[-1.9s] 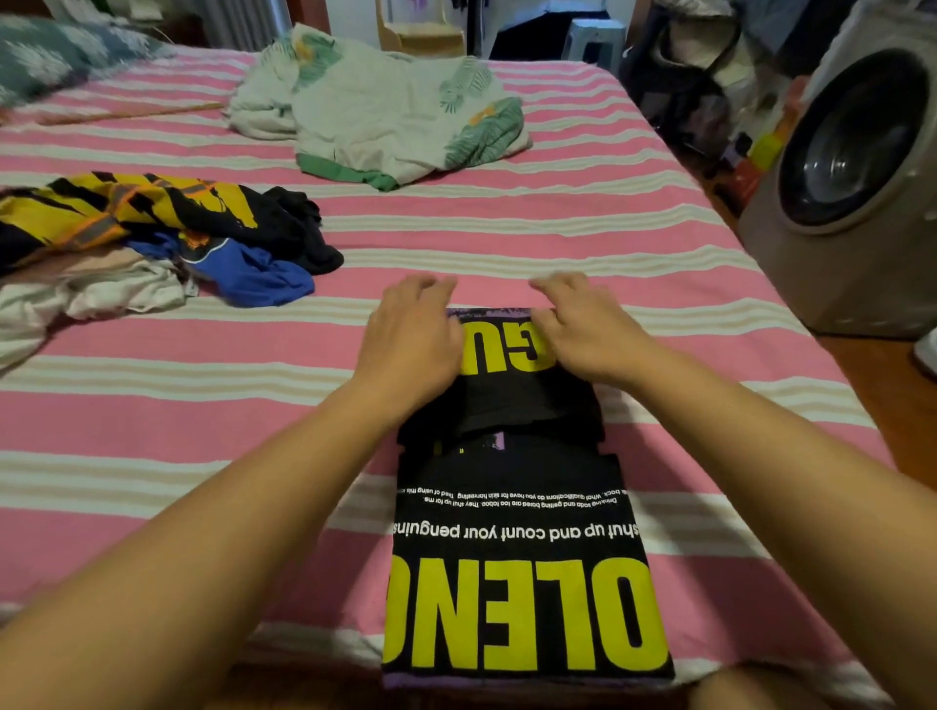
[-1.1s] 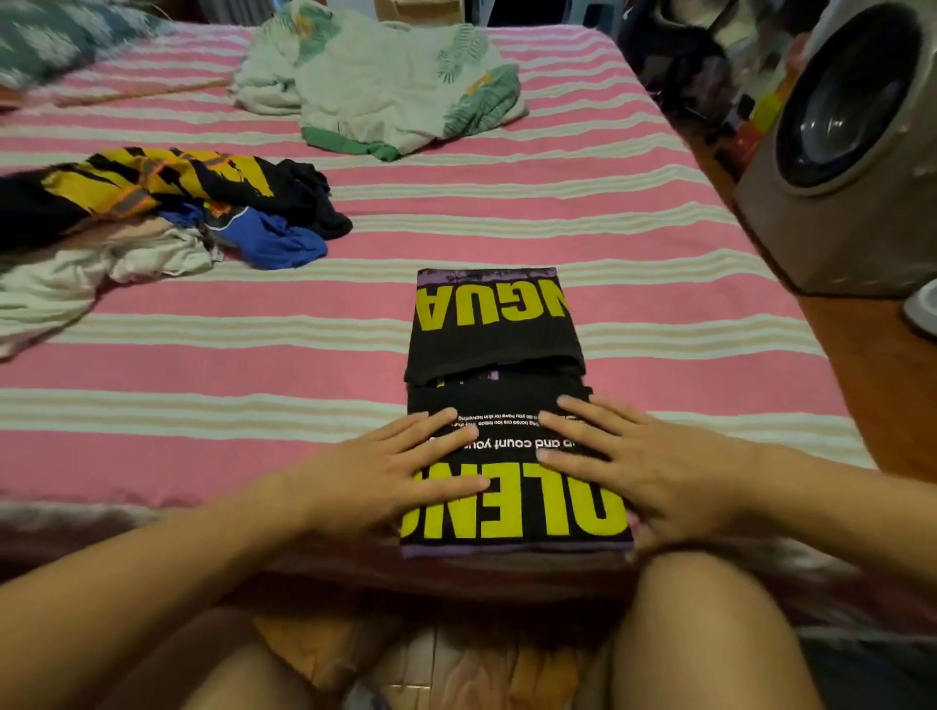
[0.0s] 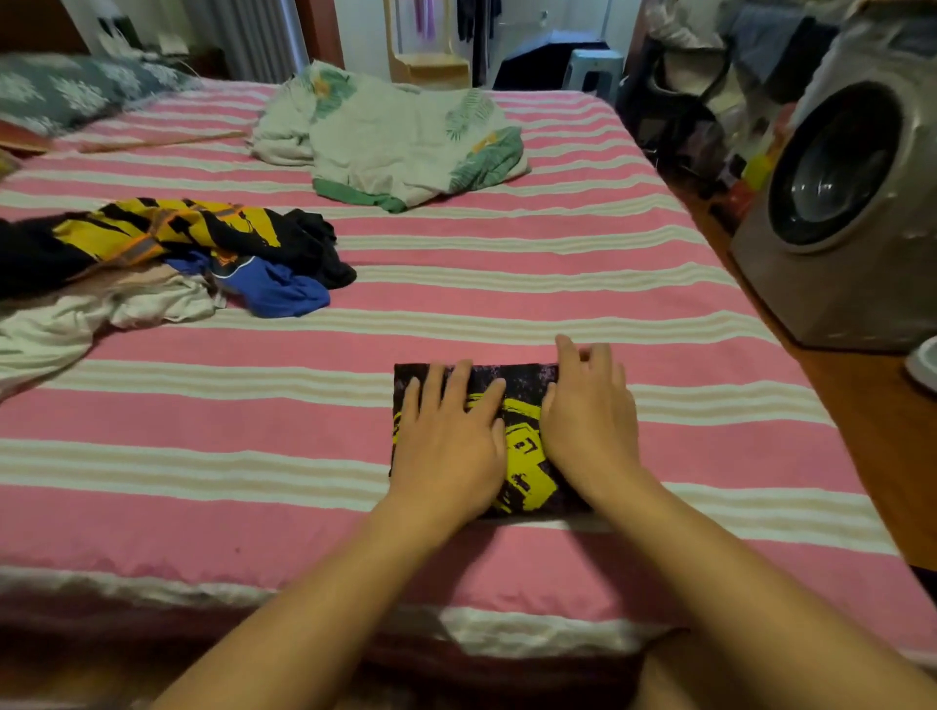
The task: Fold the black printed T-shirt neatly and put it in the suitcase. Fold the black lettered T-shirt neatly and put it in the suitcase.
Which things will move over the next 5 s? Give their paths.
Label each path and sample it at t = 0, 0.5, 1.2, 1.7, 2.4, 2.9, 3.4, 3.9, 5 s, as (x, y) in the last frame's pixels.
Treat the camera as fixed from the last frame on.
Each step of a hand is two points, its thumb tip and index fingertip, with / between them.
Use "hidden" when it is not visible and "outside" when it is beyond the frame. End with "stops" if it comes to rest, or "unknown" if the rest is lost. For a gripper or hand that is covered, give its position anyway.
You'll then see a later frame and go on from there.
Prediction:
black T-shirt with yellow and purple print: (515, 439) (479, 439) (613, 549) outside outside outside outside hidden hidden
black T-shirt with yellow lettering and orange stripe: (168, 239) (168, 239) (168, 239) (168, 239) (168, 239) (168, 239) (168, 239) (168, 239) (55, 115)
left hand: (491, 414)/(493, 375) (447, 392)/(421, 363) (573, 483)/(557, 414) outside outside outside outside outside outside
right hand: (555, 389)/(562, 341) (501, 410)/(523, 375) (657, 535)/(683, 488) outside outside outside outside (277, 294)/(299, 313) (303, 290)/(325, 244)

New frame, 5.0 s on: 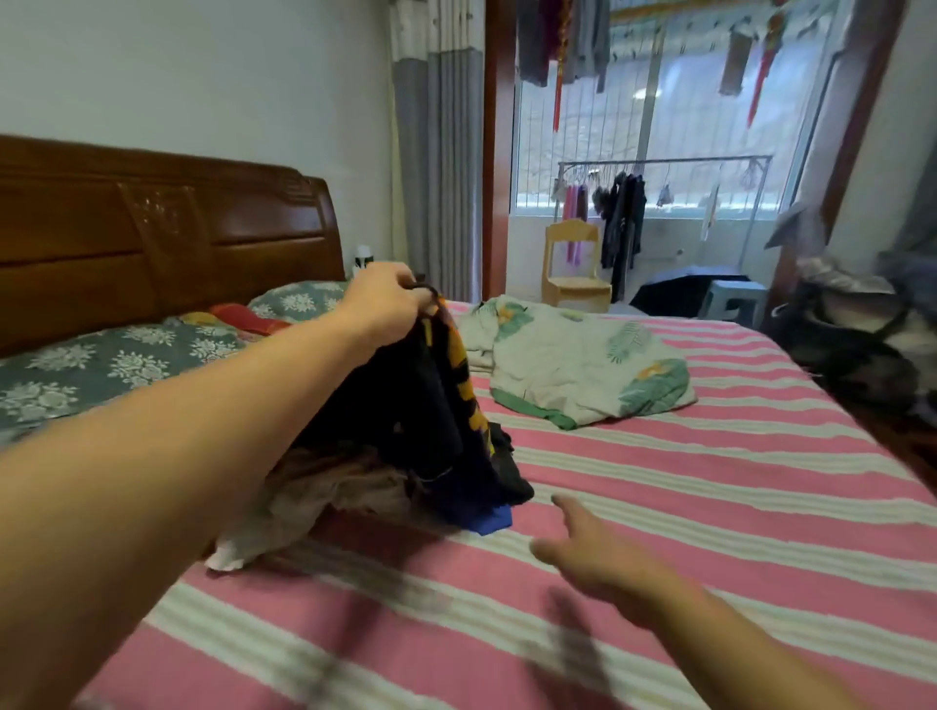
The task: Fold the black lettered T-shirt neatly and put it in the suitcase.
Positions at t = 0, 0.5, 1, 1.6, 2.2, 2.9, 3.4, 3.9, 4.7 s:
black T-shirt with yellow lettering and orange stripe: (417, 403) outside outside outside outside outside (782, 404) (764, 600) outside
left hand: (425, 299)/(419, 310) outside outside outside outside outside (528, 19)/(543, 13) (434, 644)/(474, 629) outside
right hand: (532, 541)/(547, 489) outside outside outside unknown

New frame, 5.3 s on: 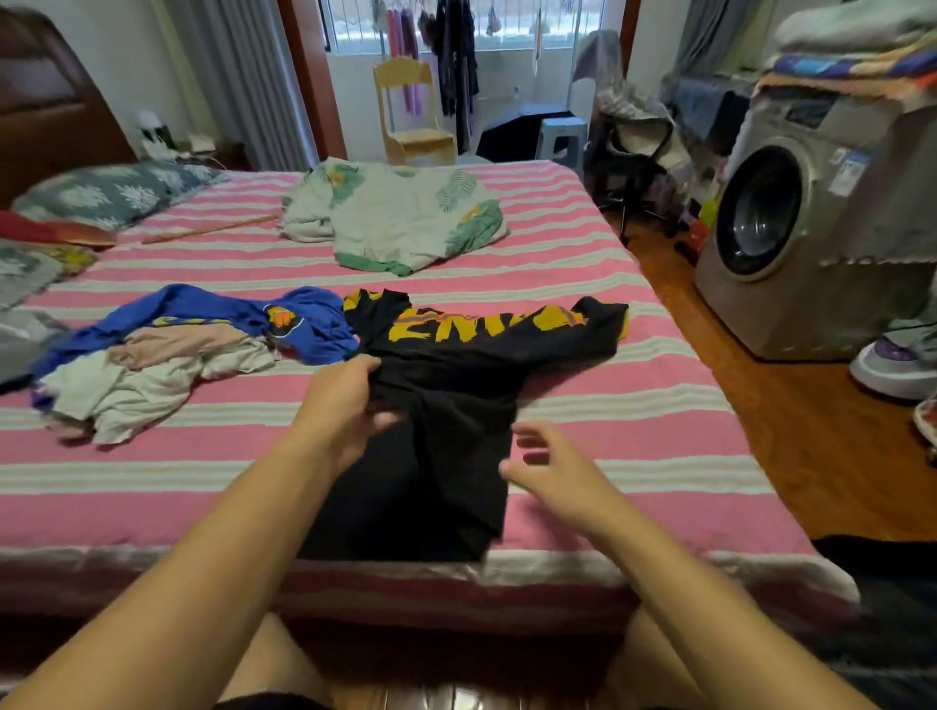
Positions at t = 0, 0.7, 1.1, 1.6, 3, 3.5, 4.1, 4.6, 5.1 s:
black T-shirt with yellow lettering and orange stripe: (439, 410) (461, 208) (455, 439) (453, 442) (472, 446) (463, 292) (452, 94) (490, 379) (494, 381)
left hand: (384, 363)/(398, 358) (69, 43)/(109, 59) (262, 492)/(253, 465) (272, 531)/(282, 495) (339, 492)/(339, 497) unknown
right hand: (497, 467)/(509, 430) (642, 155)/(647, 134) (668, 522)/(646, 497) (644, 512)/(619, 467) (668, 523)/(662, 530) unknown

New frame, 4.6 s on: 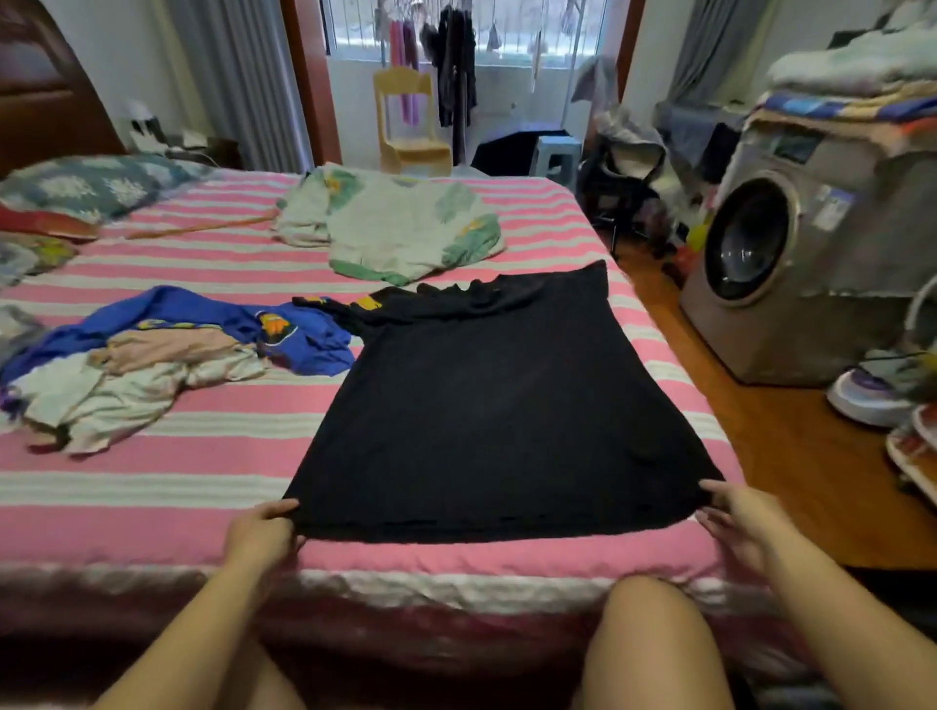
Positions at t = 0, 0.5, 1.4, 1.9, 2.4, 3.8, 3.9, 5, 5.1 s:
black T-shirt with yellow lettering and orange stripe: (495, 403) (499, 405) (501, 398) (499, 407) (499, 404) (501, 462) (501, 462) (508, 383) (511, 379)
left hand: (285, 539)/(295, 514) (297, 534)/(310, 515) (380, 529)/(394, 517) (357, 511)/(350, 529) (324, 516)/(318, 507) (320, 550)/(306, 544) (373, 494)/(361, 493) (533, 339)/(528, 319) (534, 340)/(530, 320)
right hand: (705, 504)/(698, 488) (716, 520)/(712, 503) (652, 529)/(640, 511) (686, 518)/(685, 522) (703, 512)/(705, 507) (722, 514)/(731, 509) (705, 449)/(706, 448) (639, 285)/(645, 296) (639, 277)/(643, 286)

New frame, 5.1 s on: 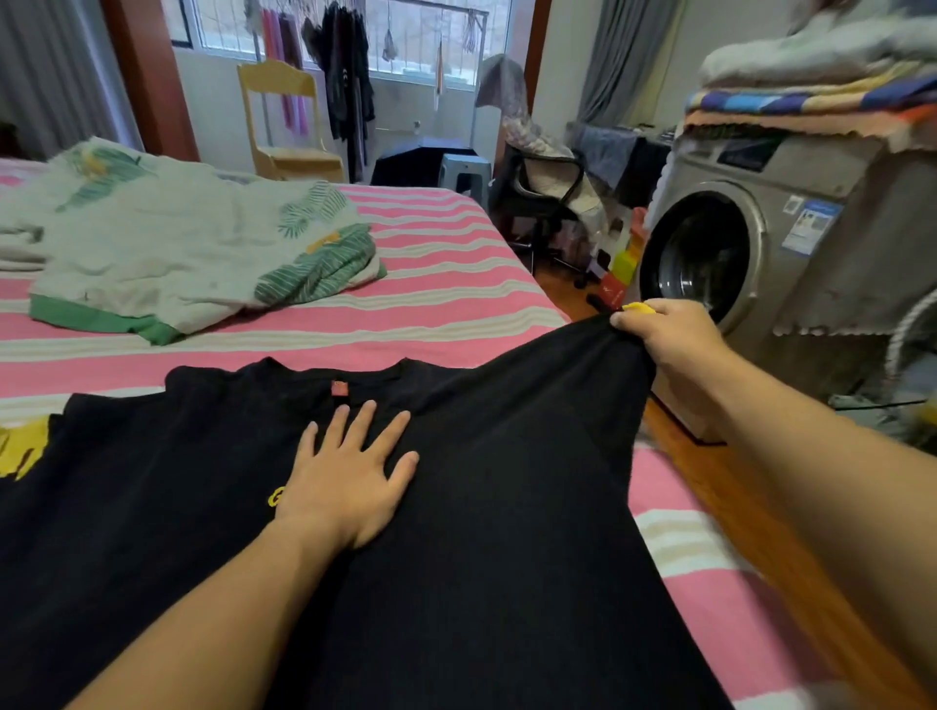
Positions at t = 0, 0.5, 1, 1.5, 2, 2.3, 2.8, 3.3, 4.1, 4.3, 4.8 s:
black T-shirt with yellow lettering and orange stripe: (359, 549) (363, 544) (368, 552) (359, 556) (373, 557) (367, 560) (367, 571) (293, 709) (319, 705) (303, 695) outside
left hand: (411, 450)/(405, 403) (411, 449)/(405, 403) (413, 448)/(406, 403) (414, 446)/(401, 403) (413, 446)/(400, 403) (415, 448)/(401, 405) (418, 449)/(406, 408) (200, 500)/(241, 518) (259, 525)/(256, 529) (265, 517)/(251, 531) (246, 539)/(264, 525)
right hand: (607, 320)/(613, 336) (598, 323)/(629, 318) (681, 409)/(678, 453) (659, 444)/(693, 473) (800, 388)/(808, 405) (744, 490)/(723, 554) (752, 400)/(763, 410) (482, 414)/(500, 423) (543, 665)/(502, 654) outside/(417, 662) outside

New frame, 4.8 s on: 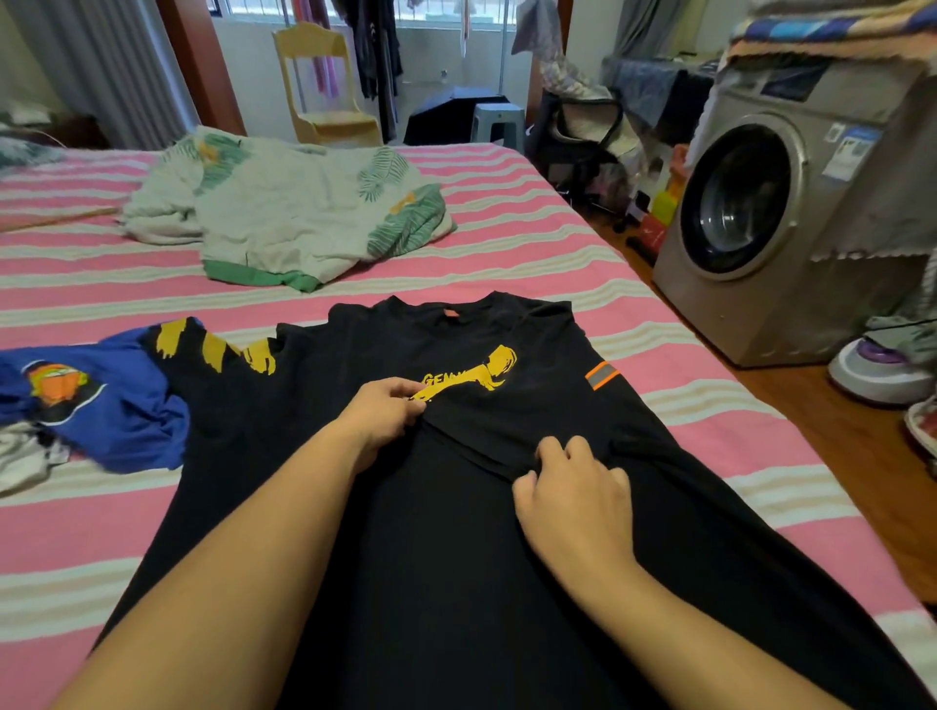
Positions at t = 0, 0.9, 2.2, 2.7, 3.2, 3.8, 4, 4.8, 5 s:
black T-shirt with yellow lettering and orange stripe: (461, 505) (449, 544) (358, 625) (336, 656) (362, 598) (374, 476) (367, 464) (377, 469) (363, 456)
left hand: (420, 406)/(429, 398) (507, 454)/(480, 422) (268, 684)/(278, 662) outside (260, 512)/(241, 503) (294, 389)/(267, 405) (292, 356)/(274, 369) (401, 360)/(402, 338) (403, 364)/(402, 338)
right hand: (533, 488)/(545, 487) (850, 654)/(872, 657) outside outside (555, 458)/(544, 459) (415, 323)/(424, 319) (438, 275)/(452, 275) (462, 300)/(469, 297) (456, 300)/(469, 294)

